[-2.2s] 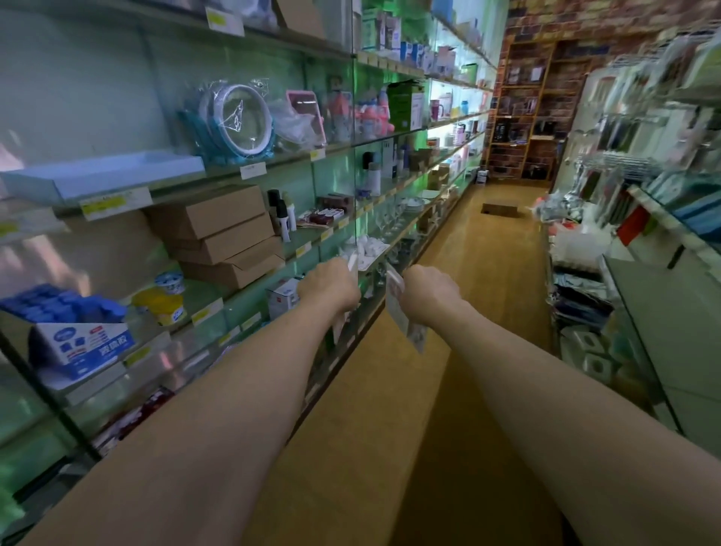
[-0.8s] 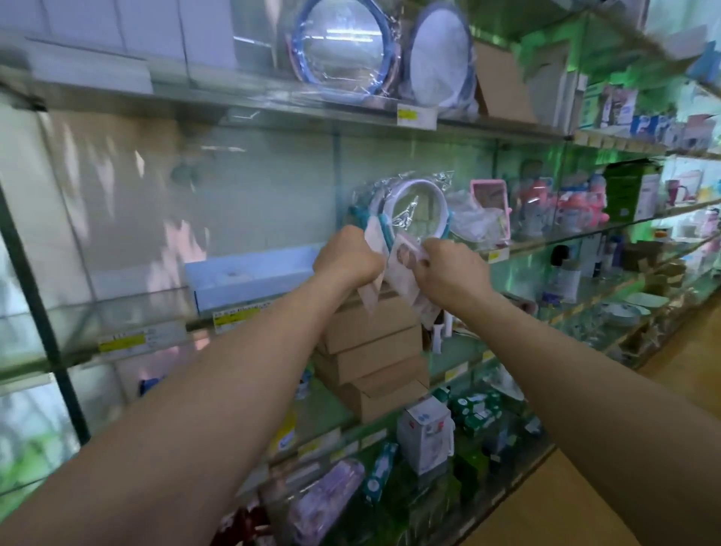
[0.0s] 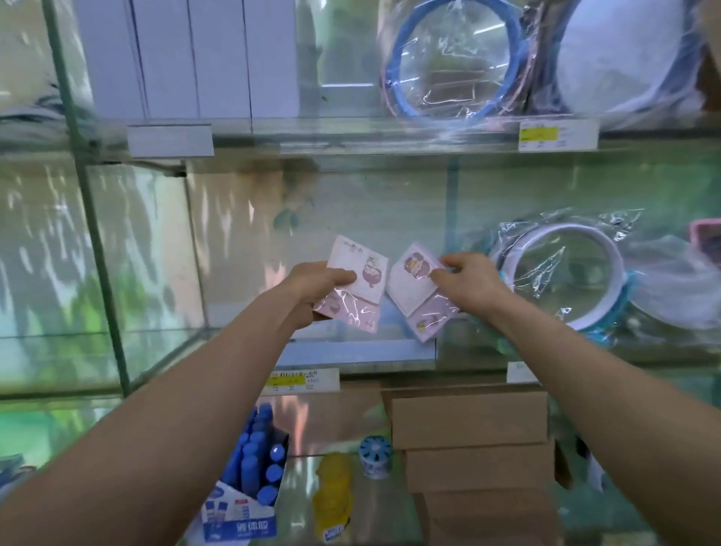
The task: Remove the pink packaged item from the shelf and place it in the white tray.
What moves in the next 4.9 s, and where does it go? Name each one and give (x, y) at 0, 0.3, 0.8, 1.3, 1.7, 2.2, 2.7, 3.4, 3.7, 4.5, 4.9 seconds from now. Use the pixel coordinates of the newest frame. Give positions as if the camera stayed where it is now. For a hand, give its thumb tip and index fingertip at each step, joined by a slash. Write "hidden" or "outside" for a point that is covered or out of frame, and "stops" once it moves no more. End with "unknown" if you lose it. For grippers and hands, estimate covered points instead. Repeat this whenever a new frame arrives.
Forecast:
pink cartoon sticky-note packet: (421, 292) (400, 284) (366, 300) (357, 311) (358, 319) (351, 315) stops
pink and white sticky-note packet: (355, 284) (327, 283) (303, 280) (306, 290) (302, 293) (306, 292) (311, 314) (320, 343) (313, 346) hidden hidden
left hand: (354, 283)/(351, 277) (323, 279)/(324, 278) (301, 275)/(299, 273) (303, 285)/(304, 284) (293, 290)/(294, 287) (297, 289)/(300, 287) (308, 295)/(312, 289) (321, 353)/(309, 349) (310, 362)/(289, 355) (314, 336)/(325, 328) (308, 336)/(326, 330)
right hand: (437, 270)/(427, 275) (411, 282)/(396, 278) (397, 287)/(379, 285) (362, 312)/(367, 309) (373, 340)/(369, 335) (347, 285)/(350, 291) (343, 307)/(339, 304) (334, 339)/(333, 346) (366, 321)/(363, 325) (375, 334)/(359, 332) (360, 327)/(347, 329)

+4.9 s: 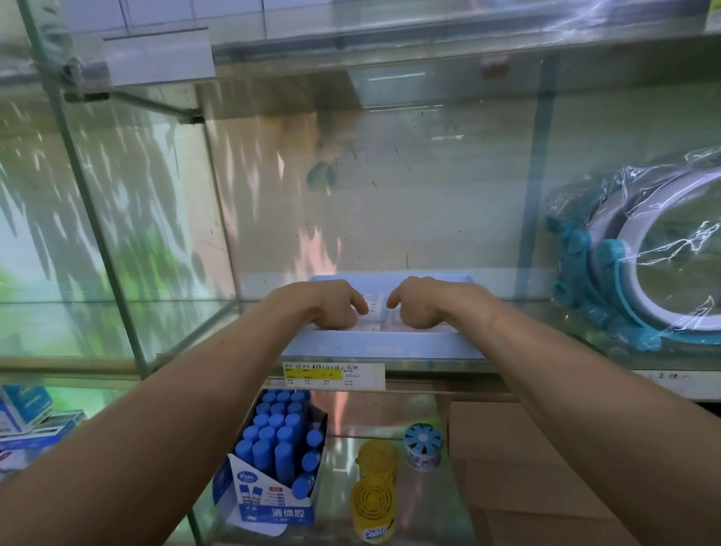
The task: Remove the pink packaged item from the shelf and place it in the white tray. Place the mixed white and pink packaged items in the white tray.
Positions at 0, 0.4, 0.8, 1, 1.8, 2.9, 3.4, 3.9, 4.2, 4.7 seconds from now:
left hand: (347, 317)/(368, 308) (354, 313)/(377, 302) (359, 292)/(366, 278) (345, 283)/(356, 280) outside/(75, 530) unknown
right hand: (411, 308)/(394, 308) (424, 316)/(412, 312) (425, 298)/(417, 302) (401, 293)/(394, 294) outside outside outside outside outside outside

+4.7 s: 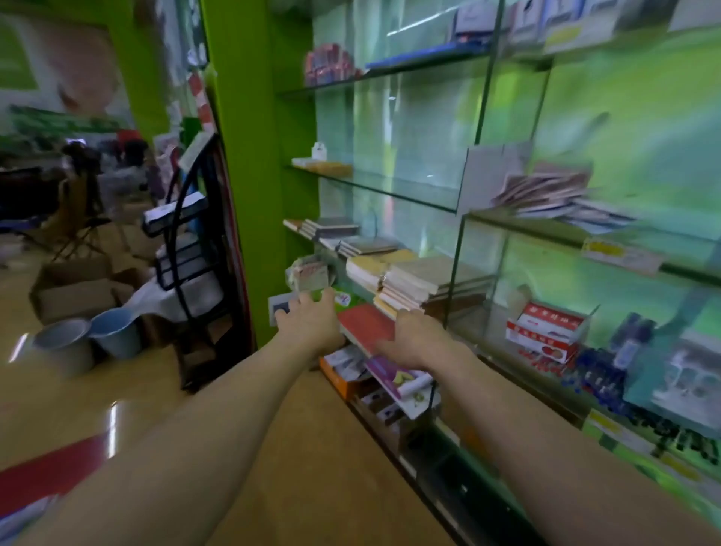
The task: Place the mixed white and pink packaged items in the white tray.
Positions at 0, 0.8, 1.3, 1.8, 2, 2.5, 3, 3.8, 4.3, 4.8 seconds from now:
pale blue and white sticky-note packet: hidden hidden hidden hidden (553, 178) (521, 167) (519, 162) (525, 159) (571, 178) outside
pink sticky-note packet with round cartoon: hidden hidden hidden hidden hidden (559, 167) (563, 164) (567, 153) (608, 176) outside
left hand: (338, 331)/(327, 284) (492, 202)/(495, 153) (523, 198)/(533, 185) (557, 213)/(558, 198) (560, 177)/(554, 163) (521, 164)/(522, 161) (516, 158)/(517, 154) (522, 157)/(525, 156) (569, 173)/(574, 164) outside
right hand: (374, 340)/(398, 327) (525, 183)/(550, 168) (568, 203)/(550, 193) (555, 212)/(543, 211) (573, 176)/(567, 176) (572, 176)/(568, 153) (583, 156)/(583, 163) (569, 155)/(581, 167) (625, 162)/(627, 180) outside

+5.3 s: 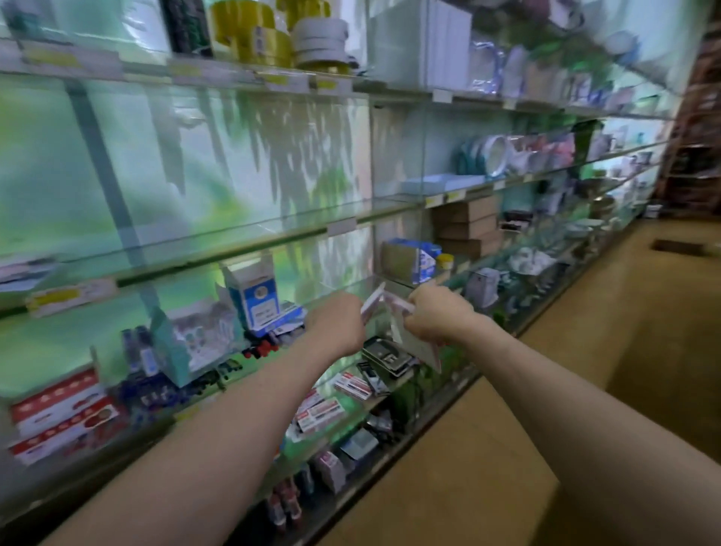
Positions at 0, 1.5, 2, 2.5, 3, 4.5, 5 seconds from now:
pale blue and white sticky-note packet: (372, 302) (534, 287) (558, 255) (555, 220) (531, 199) (444, 152) (435, 164)
pink sticky-note packet with round cartoon: (412, 331) (559, 294) (575, 263) (566, 224) (534, 198) (455, 160) (442, 169)
left hand: (359, 319)/(353, 327) (514, 279)/(520, 278) (543, 253)/(544, 254) (540, 217)/(539, 217) (518, 200)/(517, 197) (435, 158)/(440, 158) (432, 162)/(428, 161)
right hand: (406, 311)/(415, 317) (570, 295)/(571, 296) (591, 261)/(591, 264) (583, 218)/(582, 220) (552, 194)/(546, 195) (466, 151)/(464, 156) (453, 162)/(449, 162)

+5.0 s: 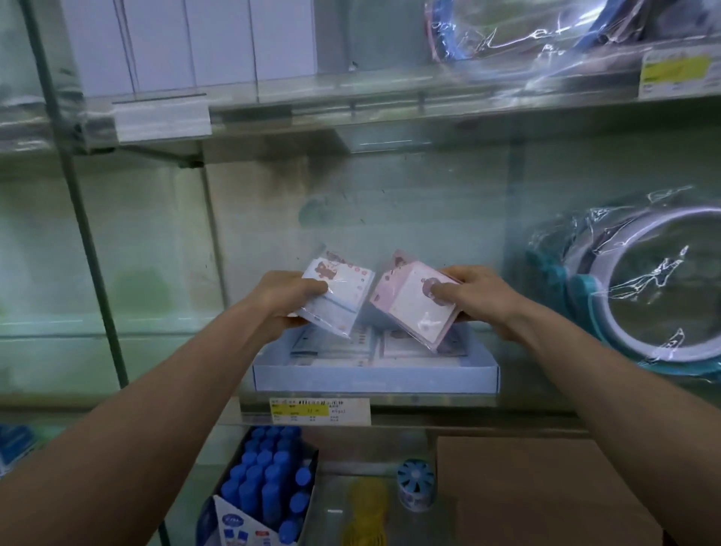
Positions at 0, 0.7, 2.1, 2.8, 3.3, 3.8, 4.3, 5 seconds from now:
pale blue and white sticky-note packet: (336, 293) (341, 274) (363, 295) (360, 337) (360, 337) (360, 337) (360, 337) hidden
pink sticky-note packet with round cartoon: (416, 299) (375, 321) (416, 362) (416, 362) (416, 362) (416, 362) hidden hidden
left hand: (325, 288)/(324, 281) (328, 272)/(331, 271) (338, 291)/(337, 292) (336, 346)/(347, 327) (353, 339)/(359, 322) (373, 356)/(354, 339) (356, 342)/(351, 343) (198, 402)/(194, 373)
right hand: (430, 290)/(425, 287) (377, 301)/(375, 303) (391, 289)/(388, 282) (386, 322)/(369, 321) (402, 356)/(400, 342) (384, 348)/(366, 341) (411, 346)/(391, 343) (225, 406)/(224, 413)

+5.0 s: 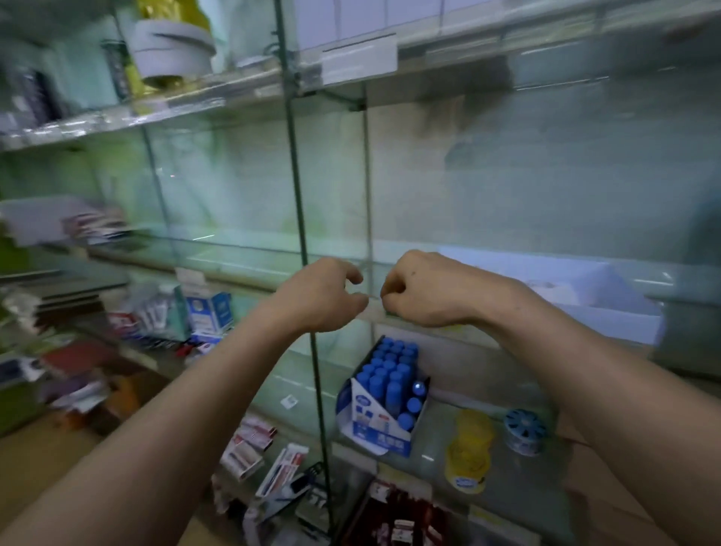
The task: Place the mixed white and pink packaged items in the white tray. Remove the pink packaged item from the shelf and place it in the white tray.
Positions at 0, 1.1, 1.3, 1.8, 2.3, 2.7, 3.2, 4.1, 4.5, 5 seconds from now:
left hand: (367, 292)/(361, 274) outside outside outside outside outside outside (1, 226)/(12, 199) (61, 227)/(73, 205) (92, 221)/(106, 209)
right hand: (389, 296)/(384, 304) outside/(23, 473) outside outside outside outside outside (16, 210)/(27, 209) (80, 217)/(95, 213) (120, 231)/(130, 223)

